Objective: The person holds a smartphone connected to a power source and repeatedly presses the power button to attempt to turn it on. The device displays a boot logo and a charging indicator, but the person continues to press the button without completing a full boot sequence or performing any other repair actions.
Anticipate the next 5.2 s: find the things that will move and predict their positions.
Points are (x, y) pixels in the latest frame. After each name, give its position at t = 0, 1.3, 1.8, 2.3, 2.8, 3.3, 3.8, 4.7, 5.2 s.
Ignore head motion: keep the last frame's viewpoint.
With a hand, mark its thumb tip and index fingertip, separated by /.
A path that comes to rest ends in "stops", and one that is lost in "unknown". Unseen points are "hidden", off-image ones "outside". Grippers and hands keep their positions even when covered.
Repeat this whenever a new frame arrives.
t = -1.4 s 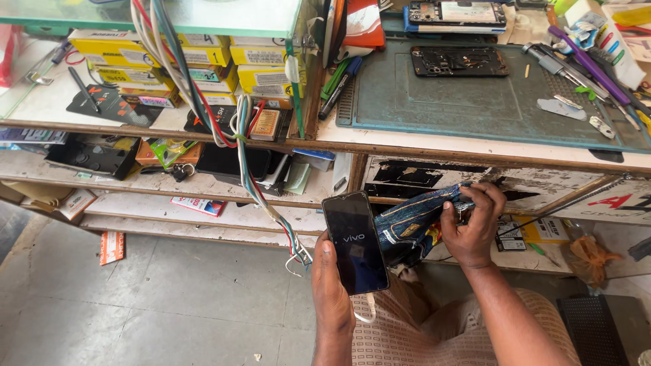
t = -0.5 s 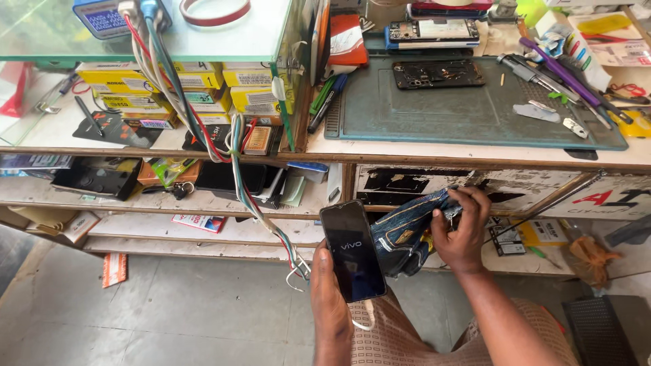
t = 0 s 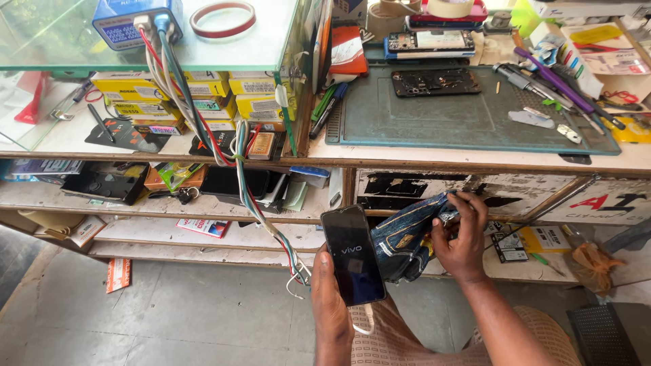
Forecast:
left hand: (322, 254)/(339, 235) (326, 254)/(342, 236) (329, 254)/(344, 237) (330, 256)/(344, 238) (331, 255)/(347, 239) (332, 255)/(347, 238) (335, 255)/(349, 238) (321, 250)/(336, 233) (368, 261)/(342, 234)
right hand: (438, 221)/(451, 197) (439, 220)/(452, 196) (437, 220)/(451, 196) (438, 222)/(451, 196) (438, 221)/(451, 196) (438, 219)/(451, 196) (439, 219)/(452, 194) (378, 264)/(378, 256) (374, 275)/(378, 259)

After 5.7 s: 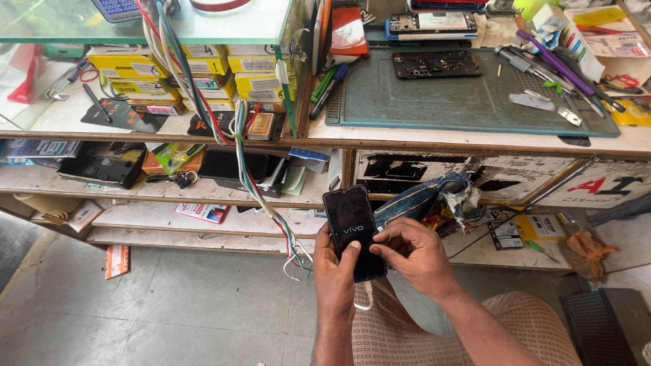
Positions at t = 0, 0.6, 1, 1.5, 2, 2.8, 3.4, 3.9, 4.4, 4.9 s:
left hand: (356, 243)/(338, 217) (341, 236)/(336, 217) (336, 236)/(336, 218) (332, 236)/(334, 218) (320, 237)/(334, 217) (318, 239)/(332, 218) (319, 237)/(335, 217) stops
right hand: (374, 250)/(377, 242) (370, 253)/(387, 253) (366, 261)/(376, 250) (363, 262)/(376, 258) (359, 264)/(371, 254) (361, 264)/(372, 256) (359, 266)/(365, 247) (358, 266)/(364, 249) stops

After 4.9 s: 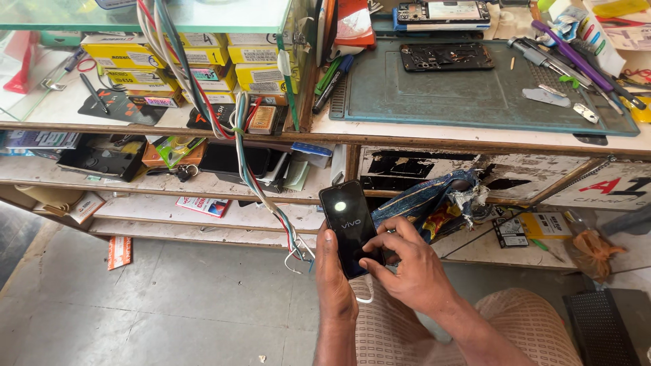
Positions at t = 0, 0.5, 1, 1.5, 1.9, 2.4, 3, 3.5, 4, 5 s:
left hand: (325, 233)/(336, 213) (327, 232)/(335, 213) (325, 233)/(333, 212) (326, 232)/(335, 212) (325, 232)/(332, 212) (332, 233)/(334, 212) (337, 233)/(337, 212) stops

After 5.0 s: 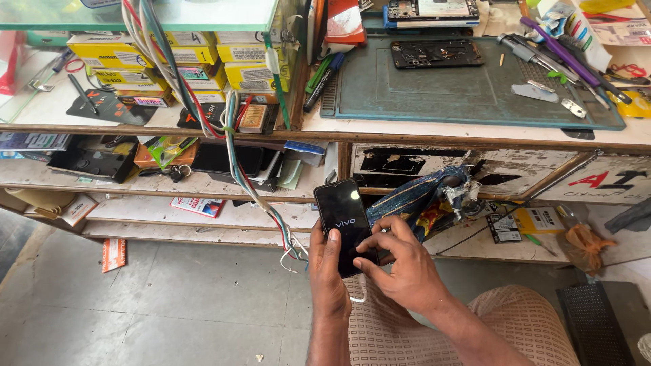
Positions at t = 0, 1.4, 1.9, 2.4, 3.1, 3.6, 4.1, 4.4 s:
left hand: (335, 232)/(333, 211) (337, 232)/(336, 213) (337, 233)/(335, 212) (337, 232)/(335, 213) (320, 233)/(332, 212) stops
right hand: (355, 263)/(362, 250) (358, 262)/(363, 248) (357, 264)/(362, 248) (358, 263)/(362, 246) (357, 262)/(361, 245) (357, 262)/(358, 231) (357, 264)/(358, 231) (355, 264)/(357, 226)

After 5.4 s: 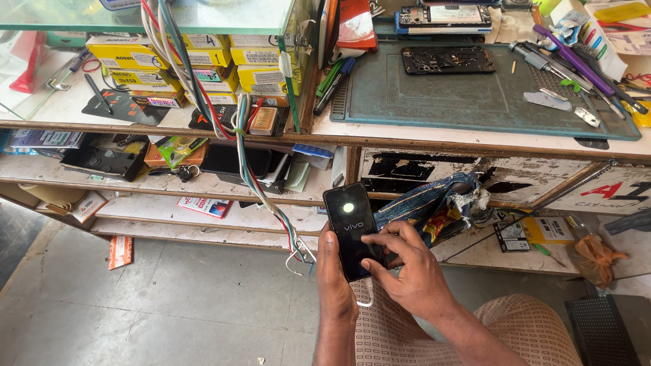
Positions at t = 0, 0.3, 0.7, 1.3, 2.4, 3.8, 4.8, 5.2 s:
right hand: (362, 266)/(364, 239) (361, 268)/(361, 230) (362, 266)/(363, 225) (361, 265)/(362, 234) (361, 264)/(362, 232) (362, 266)/(362, 231) (363, 267)/(362, 238) (363, 267)/(362, 231)

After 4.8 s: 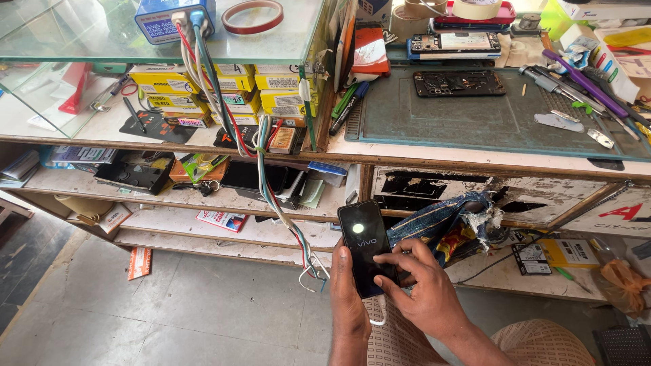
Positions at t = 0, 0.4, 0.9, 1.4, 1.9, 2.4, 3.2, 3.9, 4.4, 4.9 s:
black Vivo smartphone: (367, 249) (367, 249) (367, 249) (366, 251) (368, 249) (368, 253) (366, 249) (379, 256) (364, 250) (363, 255)
left hand: (340, 250)/(351, 232) (340, 250)/(352, 231) (338, 250)/(353, 232) (338, 253)/(352, 233) (339, 250)/(354, 232) (340, 251)/(352, 233) (337, 255)/(351, 233) (351, 253)/(368, 235) (324, 257)/(345, 231) (322, 260)/(345, 233)
right hand: (375, 282)/(374, 253) (375, 282)/(374, 247) (374, 283)/(373, 249) (375, 284)/(375, 245) (377, 282)/(377, 246) (377, 286)/(376, 260) (401, 275)/(399, 236) (552, 294)/(558, 244) (448, 271)/(422, 233) (436, 284)/(408, 240)

